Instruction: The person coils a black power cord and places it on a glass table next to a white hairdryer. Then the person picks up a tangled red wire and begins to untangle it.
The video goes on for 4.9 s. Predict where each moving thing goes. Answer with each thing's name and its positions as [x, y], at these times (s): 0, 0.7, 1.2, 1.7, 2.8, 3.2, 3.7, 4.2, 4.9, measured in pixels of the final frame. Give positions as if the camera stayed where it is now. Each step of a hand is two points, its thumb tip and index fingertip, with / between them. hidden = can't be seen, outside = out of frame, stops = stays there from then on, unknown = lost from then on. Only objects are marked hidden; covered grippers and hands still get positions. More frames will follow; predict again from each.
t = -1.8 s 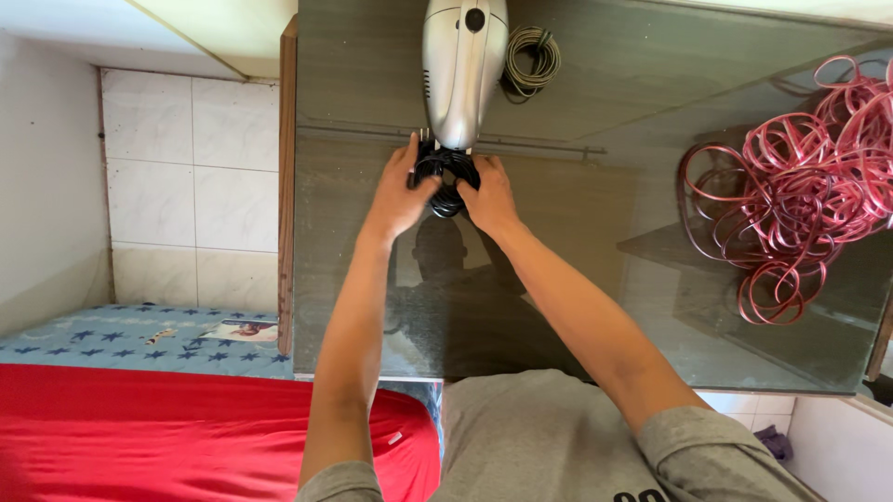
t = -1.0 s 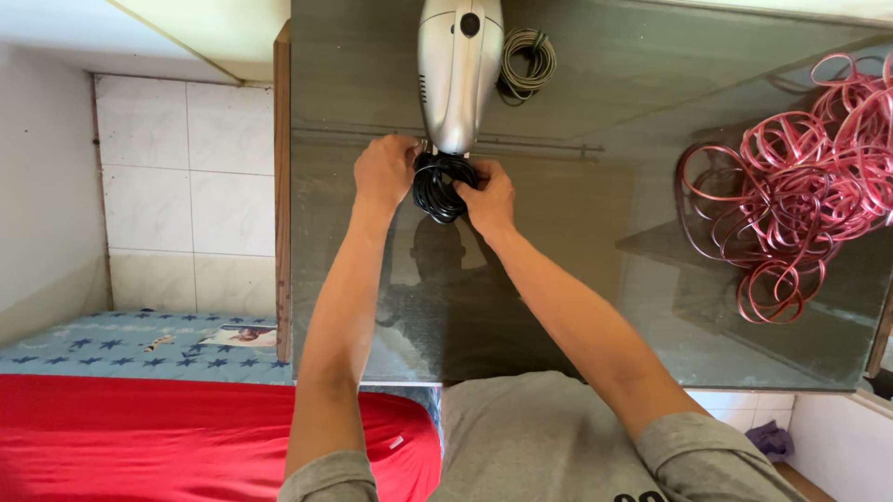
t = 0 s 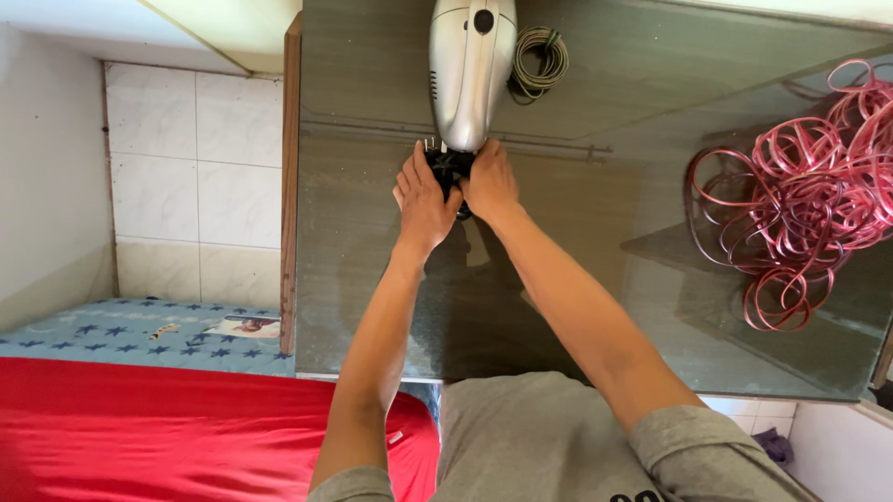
left hand: [455, 191]/[415, 145] [456, 214]/[409, 192] [454, 212]/[413, 188] [452, 182]/[422, 147] [445, 182]/[412, 145] [443, 180]/[413, 143] [440, 180]/[410, 143] [442, 179]/[414, 145] [414, 211]/[405, 181]
right hand: [465, 181]/[486, 150] [463, 223]/[492, 160] [462, 219]/[474, 157] [463, 220]/[473, 154] [464, 160]/[479, 118] [461, 147]/[476, 125] [458, 150]/[471, 126] [461, 148]/[475, 124] [471, 245]/[475, 209]

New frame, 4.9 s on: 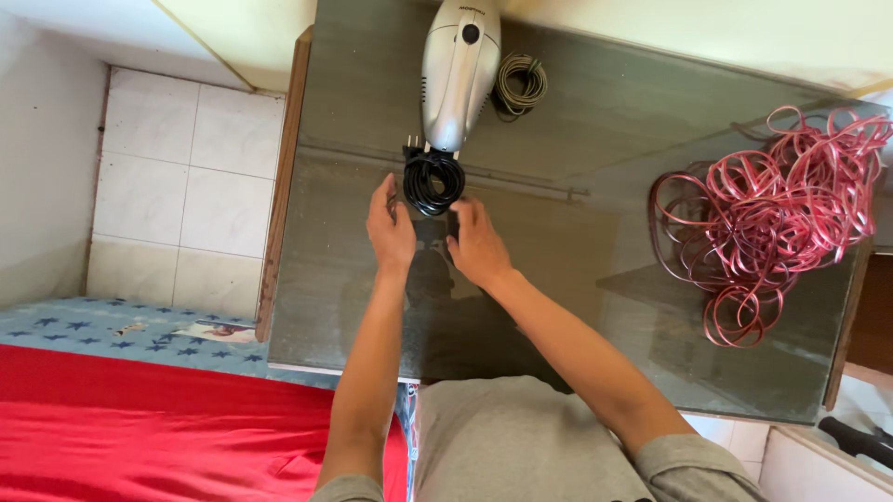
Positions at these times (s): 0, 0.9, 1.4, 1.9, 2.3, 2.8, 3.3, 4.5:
left hand: [397, 203]/[390, 174] [401, 215]/[389, 187] [433, 214]/[399, 168] [432, 210]/[398, 163] [428, 177]/[400, 143] [439, 179]/[401, 149] [418, 176]/[409, 147] [415, 143]/[406, 150]
right hand: [449, 238]/[455, 204] [454, 257]/[453, 213] [445, 214]/[444, 181] [454, 211]/[449, 178] [443, 195]/[459, 180] [447, 188]/[455, 172] stops

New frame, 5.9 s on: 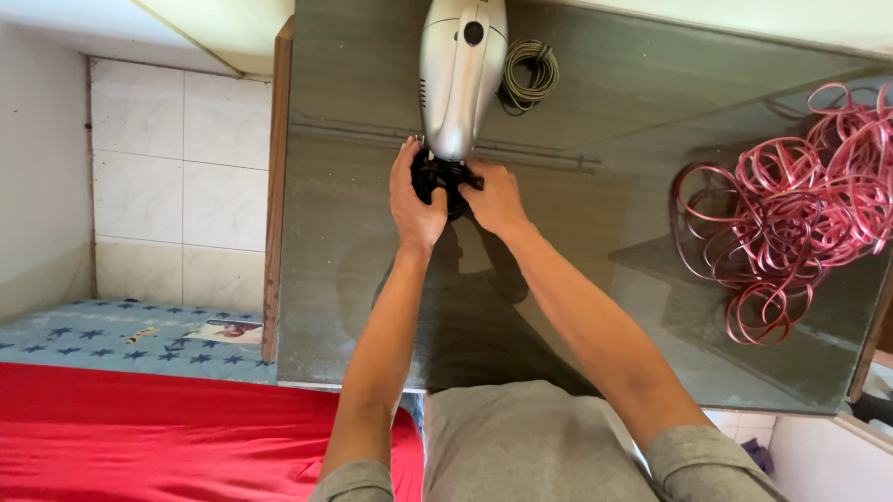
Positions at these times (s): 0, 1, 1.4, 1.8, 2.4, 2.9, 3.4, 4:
coiled black power cord: [441, 183] [441, 181] [442, 176] [437, 178] [437, 176] [438, 178] [439, 188] [444, 218]
left hand: [430, 190]/[414, 144] [417, 168]/[403, 142] [443, 187]/[407, 141] [434, 188]/[410, 148] [433, 189]/[410, 148] [435, 186]/[407, 143] [410, 173]/[395, 145] [439, 178]/[421, 147]
right hand: [462, 187]/[463, 166] [449, 191]/[468, 163] [452, 189]/[477, 146] [451, 195]/[472, 147] [452, 196]/[469, 152] [452, 194]/[470, 153] [471, 187]/[492, 148] [488, 163]/[508, 124]

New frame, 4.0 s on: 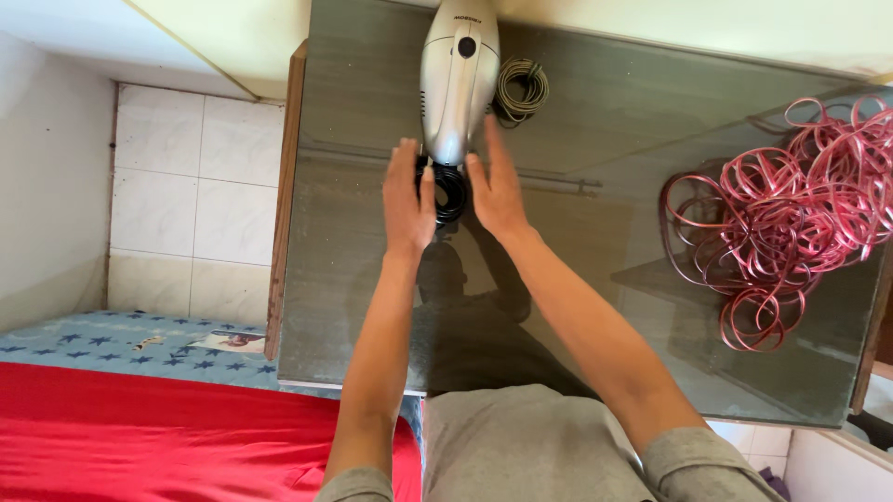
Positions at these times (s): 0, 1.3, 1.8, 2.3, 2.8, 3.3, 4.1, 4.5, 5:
coiled black power cord: [441, 194] [441, 194] [441, 194] [441, 194] [441, 194] [441, 194] [441, 194] [441, 194] [384, 152]
tangled dark red wire: [739, 264] [739, 264] [711, 262] [650, 288] [582, 353] [539, 317] [503, 284] [486, 289] [482, 260]
left hand: [426, 174]/[409, 145] [677, 366]/[664, 335] [704, 312]/[713, 292] [646, 342]/[630, 343] [516, 420]/[520, 418] [588, 385]/[576, 357] [518, 356]/[500, 326] [405, 243]/[372, 217] [376, 175]/[352, 146]
right hand: [474, 160]/[493, 123] [726, 348]/[757, 323] [711, 348]/[727, 324] [709, 363]/[718, 340] [679, 397]/[672, 388] [632, 329]/[638, 302] [536, 319]/[540, 303] [497, 277]/[502, 247] [399, 192]/[385, 155]

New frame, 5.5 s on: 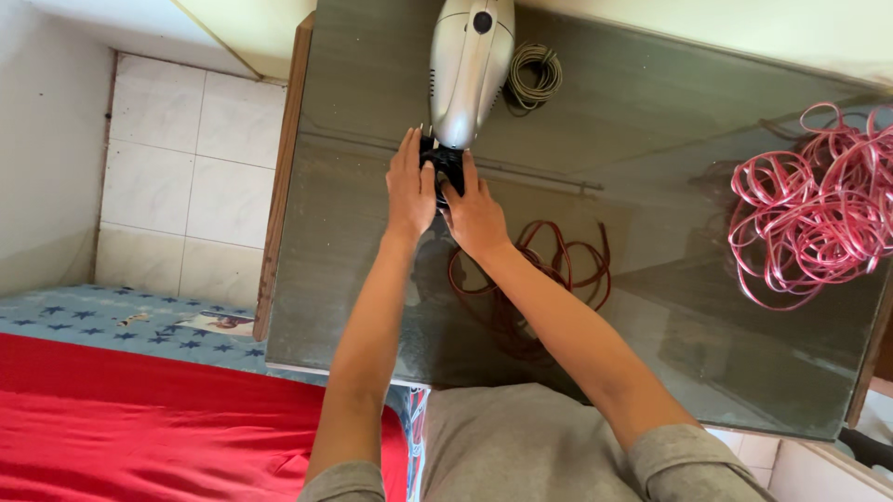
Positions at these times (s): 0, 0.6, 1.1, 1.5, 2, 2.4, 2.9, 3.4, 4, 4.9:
right hand: [447, 214]/[441, 178] [448, 225]/[446, 174] [440, 138]/[485, 90] [443, 137]/[477, 101] [441, 132]/[478, 93] [439, 131]/[477, 95] [441, 133]/[478, 97] [497, 175]/[516, 133] [452, 139]/[471, 119] [453, 148]/[475, 117]

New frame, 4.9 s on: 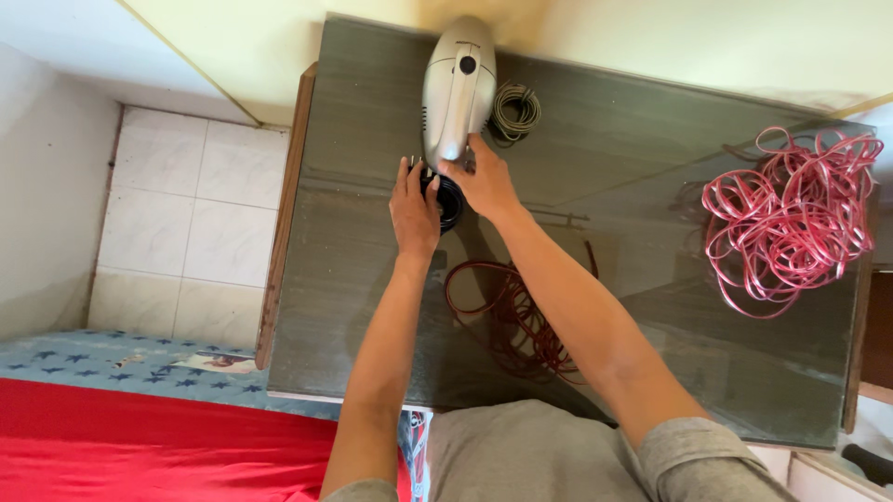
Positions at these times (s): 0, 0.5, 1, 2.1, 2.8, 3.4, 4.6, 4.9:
tangled dark red wire: [518, 317] [518, 317] [557, 330] [561, 387] [501, 338] [511, 335] [567, 388] [544, 395]
left hand: [435, 181]/[418, 161] [528, 315]/[507, 281] [538, 355]/[529, 337] [614, 411]/[610, 398] [513, 402]/[509, 391] [571, 404]/[558, 386] [541, 405]/[527, 407] [438, 444]/[436, 453]
right hand: [443, 167]/[462, 139] [576, 296]/[578, 261] [672, 278]/[666, 274] outside [628, 322]/[639, 293] [516, 321]/[519, 302] [664, 331]/[659, 315] [702, 305]/[703, 284]

